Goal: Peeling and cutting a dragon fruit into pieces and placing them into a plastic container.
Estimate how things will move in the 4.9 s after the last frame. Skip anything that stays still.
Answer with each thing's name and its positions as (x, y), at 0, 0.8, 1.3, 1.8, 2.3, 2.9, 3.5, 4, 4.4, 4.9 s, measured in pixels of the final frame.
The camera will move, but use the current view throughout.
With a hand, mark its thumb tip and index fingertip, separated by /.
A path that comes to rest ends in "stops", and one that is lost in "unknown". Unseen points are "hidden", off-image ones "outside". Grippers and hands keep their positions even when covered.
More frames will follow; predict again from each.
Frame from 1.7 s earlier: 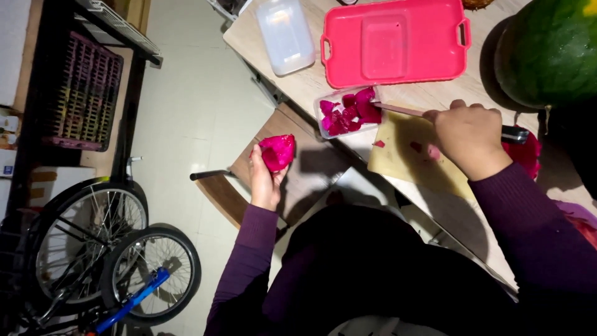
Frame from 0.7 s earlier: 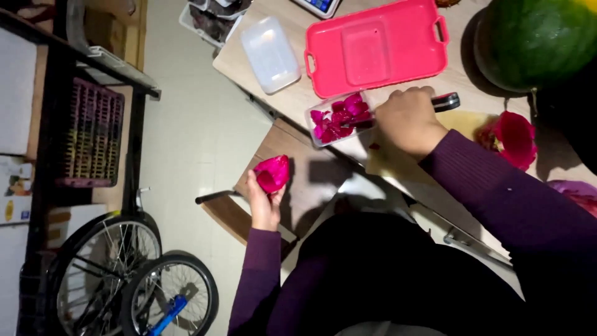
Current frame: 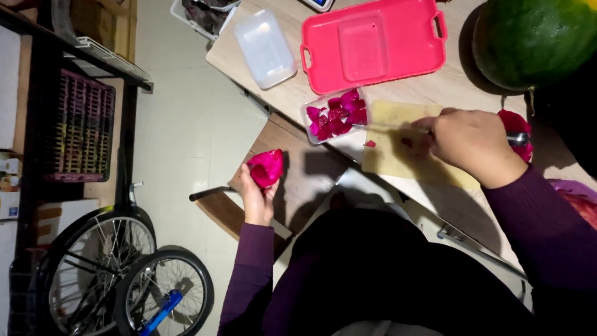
kitchen knife with black handle: (424, 132) (430, 142) stops
dragon fruit wedge with skin: (266, 168) (269, 169) (314, 149) (346, 165) (381, 183) (387, 172) (391, 166) (385, 170) (388, 179) (367, 190)
left hand: (244, 165)/(254, 161) (243, 169)/(258, 164) (286, 144)/(302, 135) unknown
right hand: (433, 138)/(414, 128) (452, 175)/(444, 150) (458, 155)/(460, 151) outside outside outside outside outside outside outside

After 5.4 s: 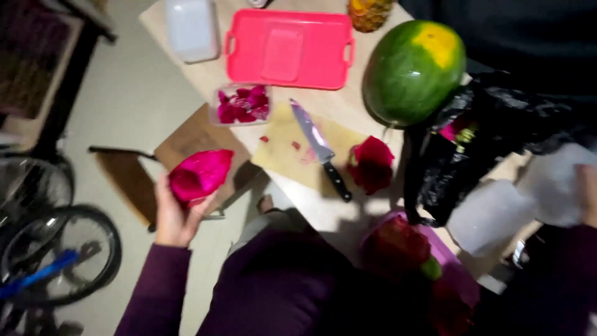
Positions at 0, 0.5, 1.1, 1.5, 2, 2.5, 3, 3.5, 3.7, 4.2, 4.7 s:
dragon fruit wedge with skin: (200, 175) (189, 180) (205, 183) (211, 183) (206, 185) (207, 175) (128, 176) (120, 164) (121, 168) (110, 178) (113, 178)
clear plastic lid: (587, 183) (591, 183) (587, 181) outside (593, 186) (402, 144) (230, 106) (219, 107) stops
left hand: (165, 171)/(184, 163) (151, 179)/(177, 166) (168, 178)/(195, 167) (175, 180)/(199, 168) (170, 180)/(195, 171) (168, 163)/(196, 164) (81, 170)/(119, 170) (75, 160)/(113, 161) (75, 164)/(113, 165) (65, 178)/(103, 177) (70, 179)/(106, 176)
right hand: (572, 167)/(585, 185) (546, 187)/outside (537, 187)/outside (537, 186)/outside outside (400, 56)/(436, 20) (235, 108)/(240, 78) (235, 137)/(224, 97) (245, 138)/(225, 101) (234, 140)/(222, 100) (235, 142)/(228, 100)

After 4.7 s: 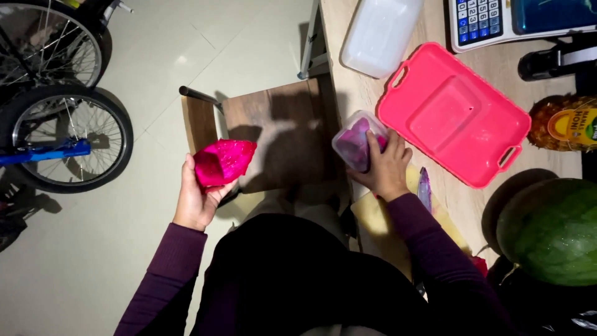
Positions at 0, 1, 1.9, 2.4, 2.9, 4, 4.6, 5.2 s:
dragon fruit wedge with skin: (223, 162) (227, 167) (226, 166) (230, 165) (242, 166) (238, 168) (230, 166) (228, 170)
clear plastic lid: (364, 143) (379, 150) (413, 157) (403, 144) (401, 145) (417, 141) (429, 140) (429, 140)
clear plastic container with dragon fruit pieces: (364, 146) (370, 150) (381, 155) (380, 147) (381, 145) (407, 144) (428, 142) (428, 142)
left hand: (187, 150)/(212, 151) (191, 152)/(216, 154) (192, 157)/(218, 152) (197, 148)/(218, 153) (210, 147)/(231, 153) (208, 156)/(228, 154) (199, 156)/(222, 154) (197, 160)/(220, 158)
right hand: (349, 174)/(369, 131) (331, 150)/(359, 112) (334, 136)/(368, 106) (343, 168)/(375, 132) (341, 158)/(377, 130) (327, 138)/(333, 130) (335, 121)/(346, 113) (352, 90)/(359, 99)

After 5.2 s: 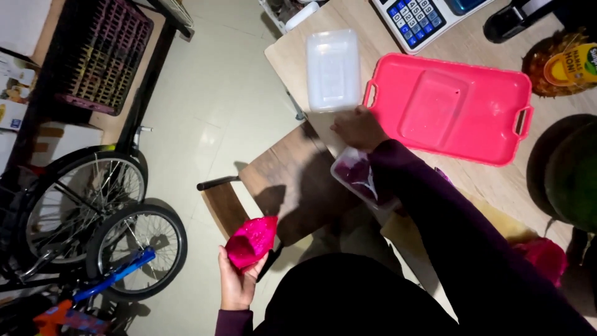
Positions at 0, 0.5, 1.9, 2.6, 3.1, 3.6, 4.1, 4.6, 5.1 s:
kitchen knife with black handle: (465, 220) (465, 220) hidden hidden (466, 232) (502, 262) (414, 251) (412, 255) (406, 258)
dragon fruit wedge with skin: (251, 242) (260, 233) (271, 235) (293, 215) (325, 206) (376, 175) (383, 157) (381, 161) (383, 169)
clear plastic lid: (362, 177) (372, 171) (376, 176) hidden hidden hidden hidden hidden hidden
clear plastic container with dragon fruit pieces: (362, 179) (372, 173) (378, 178) (378, 178) (378, 178) hidden hidden hidden hidden
clear shallow plastic container: (434, 109) (434, 109) (434, 109) (378, 178) (422, 212) stops
left hand: (221, 246)/(242, 233) (229, 234)/(250, 222) (240, 233)/(260, 220) (250, 214)/(278, 207) (293, 190)/(317, 192) (333, 158)/(373, 151) (340, 151)/(371, 138) (338, 157)/(366, 141) (340, 172)/(361, 154)
right hand: (333, 125)/(343, 130) (332, 179)/(357, 142) (417, 153)/(451, 131) (420, 168)/(424, 146) (470, 257)/(476, 245) (486, 276)/(495, 268) (426, 284)/(425, 261) (425, 287)/(424, 264) (421, 287)/(418, 266)

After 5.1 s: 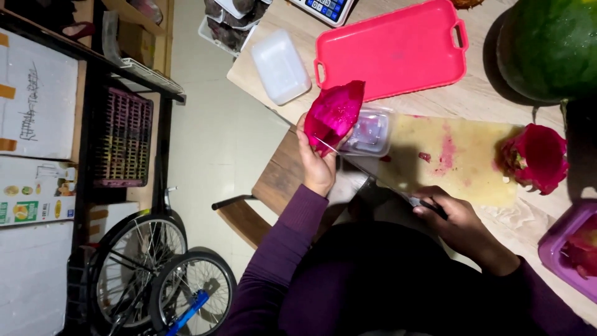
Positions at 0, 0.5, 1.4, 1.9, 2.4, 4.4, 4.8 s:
kitchen knife with black handle: (384, 183) (391, 188) (388, 189) (408, 191) (400, 185) hidden outside
dragon fruit wedge with skin: (334, 116) (336, 131) (338, 134) (341, 142) (333, 127) outside outside
left hand: (298, 131)/(313, 112) (311, 135)/(318, 125) (319, 141)/(320, 133) (325, 142)/(322, 137) (322, 133)/(317, 124) (447, 158)/(429, 147) (493, 144)/(492, 146)
right hand: (417, 209)/(412, 195) (417, 212)/(412, 202) (414, 217)/(411, 207) (425, 212)/(425, 204) (427, 213)/(421, 207) outside outside

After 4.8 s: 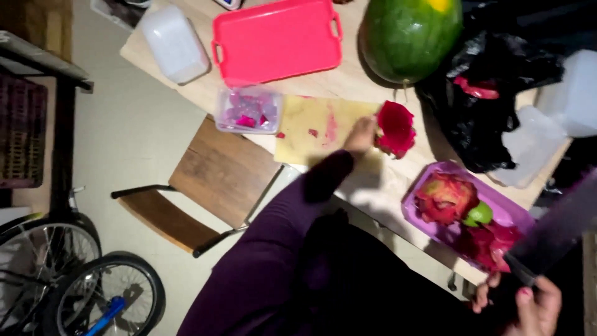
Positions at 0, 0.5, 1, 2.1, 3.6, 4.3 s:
kitchen knife with black handle: (541, 245) (488, 262) (444, 224) (351, 160) (346, 152) (342, 149)
dragon fruit half: (395, 129) (389, 124) (365, 130) (345, 139) (328, 141) (328, 143)
left hand: (374, 116)/(377, 120) (369, 122)/(372, 115) (340, 129)/(353, 110) (331, 128)/(337, 118) (312, 126)/(318, 119) (311, 143)/(318, 144)
right hand: (524, 294)/(515, 264) (461, 298)/(465, 283) (424, 273)/(434, 261) (353, 199)/(361, 194) (351, 181)/(357, 175) (339, 178)/(346, 175)

